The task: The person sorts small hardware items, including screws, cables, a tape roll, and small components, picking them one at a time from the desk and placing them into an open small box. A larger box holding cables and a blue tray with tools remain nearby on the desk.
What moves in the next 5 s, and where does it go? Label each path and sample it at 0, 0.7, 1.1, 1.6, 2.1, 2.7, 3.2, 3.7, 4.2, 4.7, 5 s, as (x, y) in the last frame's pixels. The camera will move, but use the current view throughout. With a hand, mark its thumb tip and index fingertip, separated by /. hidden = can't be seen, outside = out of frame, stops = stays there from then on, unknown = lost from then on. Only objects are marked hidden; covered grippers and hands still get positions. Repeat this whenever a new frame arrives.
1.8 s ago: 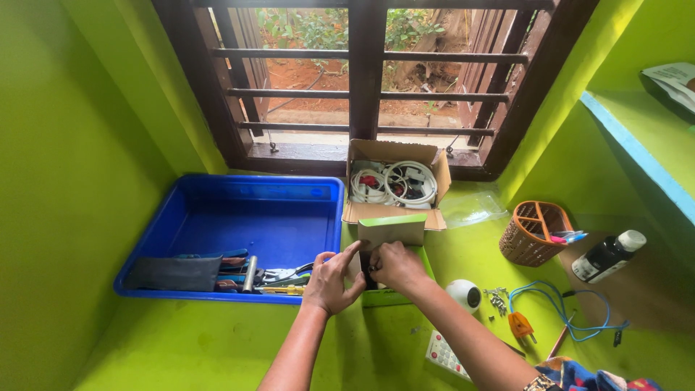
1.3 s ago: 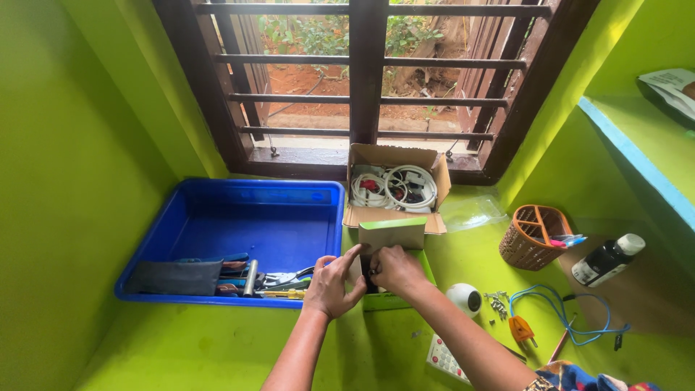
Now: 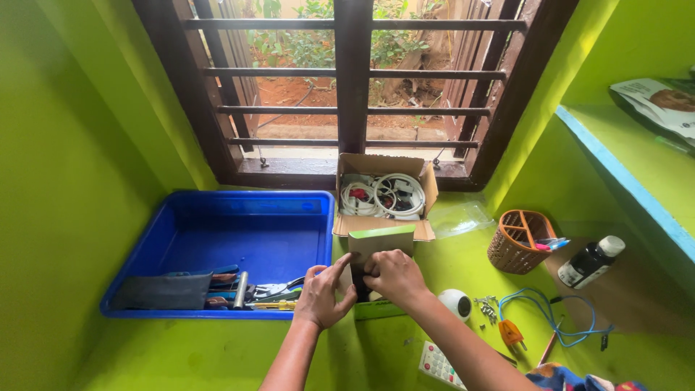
small metal screw: hidden (392, 275) (400, 275) (413, 273) (441, 269) (470, 274) (479, 283) (482, 289) (474, 292) stops
right hand: (366, 279)/(370, 272) (383, 278)/(386, 270) (392, 278)/(394, 272) (410, 271)/(412, 264) (435, 268)/(437, 262) (463, 273)/(467, 268) (472, 283)/(476, 278) (474, 290)/(478, 285) (468, 294)/(472, 291) (470, 296)/(474, 291) (473, 300)/(477, 296)

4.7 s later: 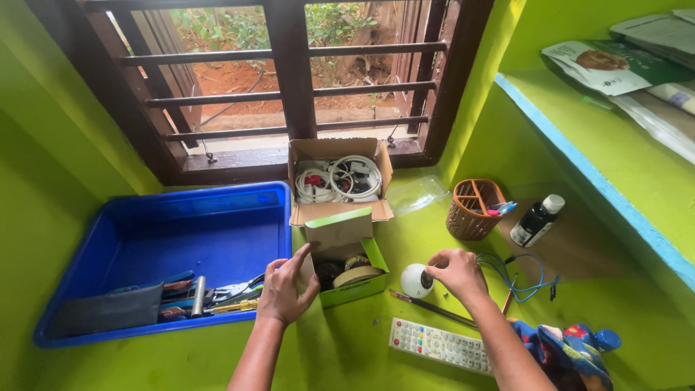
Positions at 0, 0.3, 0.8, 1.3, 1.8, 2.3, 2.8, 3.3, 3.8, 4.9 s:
right hand: (427, 270)/(431, 264) (431, 273)/(435, 268) (444, 287)/(443, 277) (445, 292)/(444, 282) (444, 291)/(444, 281) (445, 292)/(445, 283) (446, 286)/(449, 277) (384, 256)/(386, 252) (335, 265)/(335, 256) (347, 260)/(346, 256)

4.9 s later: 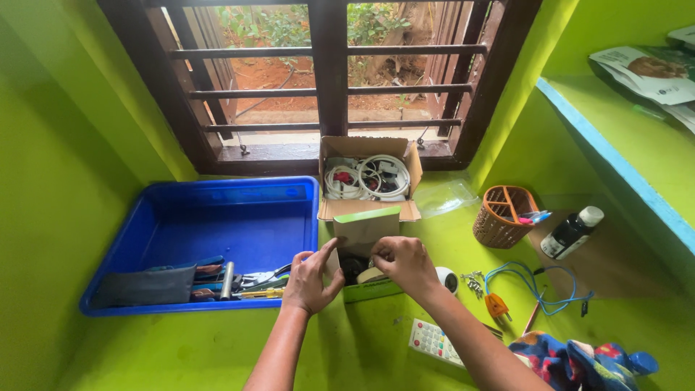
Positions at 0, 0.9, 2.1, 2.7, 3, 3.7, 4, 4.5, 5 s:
small metal screw: (379, 256) (418, 254) (478, 267) (474, 275) (472, 277) (468, 277) (469, 277) hidden hidden
right hand: (375, 257)/(374, 253) (414, 253)/(410, 248) (474, 265)/(473, 261) (478, 279)/(478, 273) (476, 282)/(475, 278) (471, 282)/(473, 277) stops

